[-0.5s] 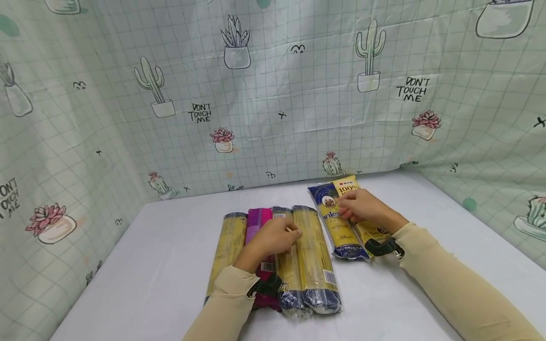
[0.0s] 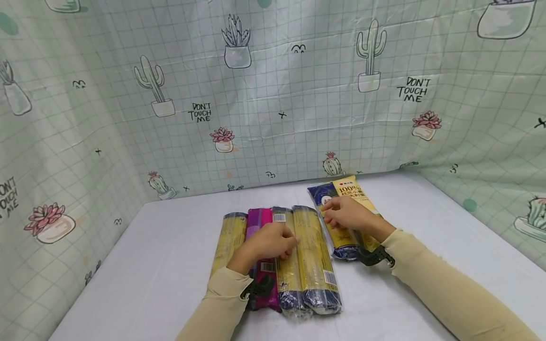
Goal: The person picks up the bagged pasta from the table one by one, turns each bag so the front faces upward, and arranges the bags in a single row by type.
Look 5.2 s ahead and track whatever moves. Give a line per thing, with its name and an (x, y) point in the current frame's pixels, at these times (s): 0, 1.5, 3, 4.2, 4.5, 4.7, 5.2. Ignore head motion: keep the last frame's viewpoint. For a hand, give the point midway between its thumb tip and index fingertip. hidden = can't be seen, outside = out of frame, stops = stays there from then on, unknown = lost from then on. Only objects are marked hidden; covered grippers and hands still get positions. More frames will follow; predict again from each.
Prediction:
clear spaghetti bag with navy ends: (315, 259) (315, 259) (308, 228) (308, 221) (309, 219) stops
left hand: (298, 245) (305, 260) (307, 239) (308, 231) (308, 230) stops
right hand: (324, 210) (305, 228) (316, 189) (319, 188) (317, 187) (315, 184) (309, 190)

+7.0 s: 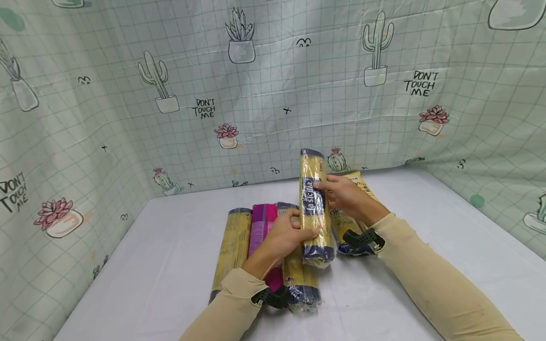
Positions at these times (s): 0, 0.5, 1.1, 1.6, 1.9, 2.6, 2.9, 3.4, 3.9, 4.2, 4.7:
clear spaghetti bag with navy ends: (315, 206) (313, 203) (317, 201) (319, 202) (317, 207) (318, 213) (318, 215) (318, 217) stops
left hand: (315, 223) (312, 218) (315, 217) (318, 222) (322, 225) (319, 227) (321, 231) (322, 235) (322, 235) (318, 232) (291, 225)
right hand: (315, 181) (314, 186) (322, 185) (321, 185) (319, 189) (322, 195) (321, 196) (321, 198) (320, 199) (319, 200) (309, 203)

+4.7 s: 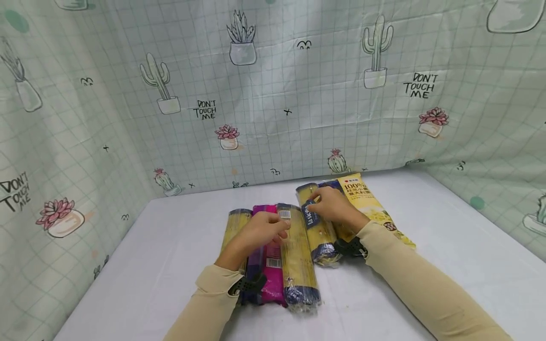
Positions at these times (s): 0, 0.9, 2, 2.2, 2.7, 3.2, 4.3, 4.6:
clear spaghetti bag with navy ends: (296, 258) (296, 258) (298, 254) (298, 252) (298, 250) (297, 248) (294, 241) (294, 239)
left hand: (291, 226) (277, 245) (290, 260) (293, 262) (294, 262) (293, 261) (294, 250) (293, 248)
right hand: (310, 203) (287, 228) (292, 213) (293, 210) (294, 208) (295, 207) (294, 198) (290, 202)

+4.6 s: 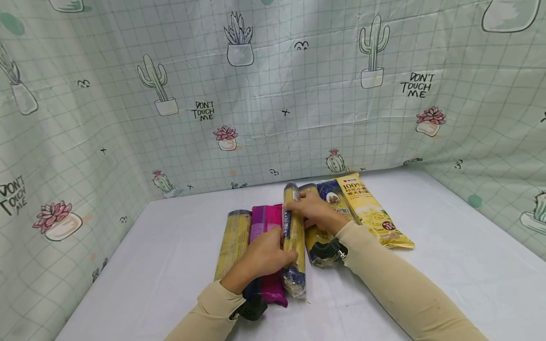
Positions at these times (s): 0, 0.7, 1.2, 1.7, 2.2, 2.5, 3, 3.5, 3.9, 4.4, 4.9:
clear spaghetti bag with navy ends: (293, 240) (294, 234) (296, 228) (297, 225) (297, 226) (297, 226) (296, 225) (295, 222) (294, 222) (294, 215) (296, 210)
left hand: (292, 248) (293, 242) (293, 233) (297, 236) (295, 236) (296, 236) (295, 236) (293, 232) (292, 230) (290, 221) (290, 219)
right hand: (289, 202) (297, 195) (299, 188) (298, 189) (297, 191) (297, 190) (295, 190) (295, 191) (295, 194) (299, 189) (304, 184)

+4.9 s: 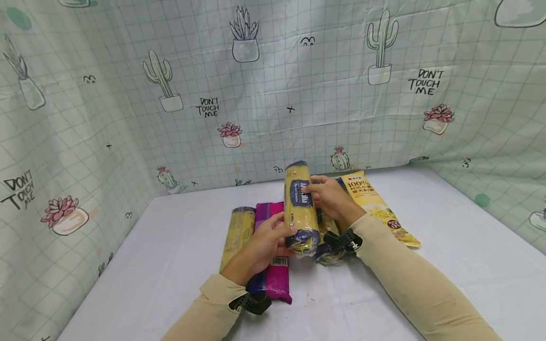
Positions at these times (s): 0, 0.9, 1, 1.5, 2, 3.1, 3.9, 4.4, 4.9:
clear spaghetti bag with navy ends: (300, 207) (298, 203) (298, 204) (298, 210) (298, 214) (299, 218) stops
left hand: (294, 217) (299, 216) (299, 216) (295, 221) (297, 228) (298, 236) (299, 238) (287, 239) (260, 239)
right hand: (308, 181) (307, 185) (307, 186) (305, 191) (307, 188) (307, 190) (309, 190) (305, 195) (294, 199)

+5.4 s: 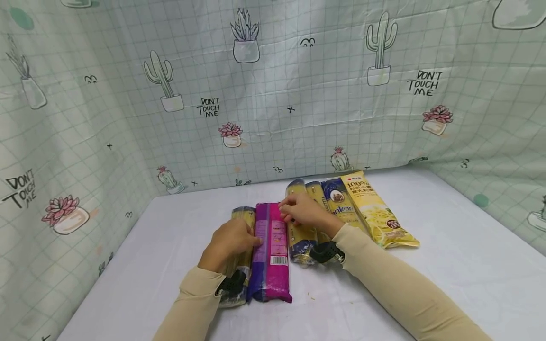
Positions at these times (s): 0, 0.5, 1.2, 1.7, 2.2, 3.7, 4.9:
left hand: (257, 243) (261, 246) (257, 246) (257, 244) (259, 241) (269, 234) (271, 231)
right hand: (283, 207) (276, 214) (279, 217) (279, 215) (278, 218) (271, 207) (280, 204)

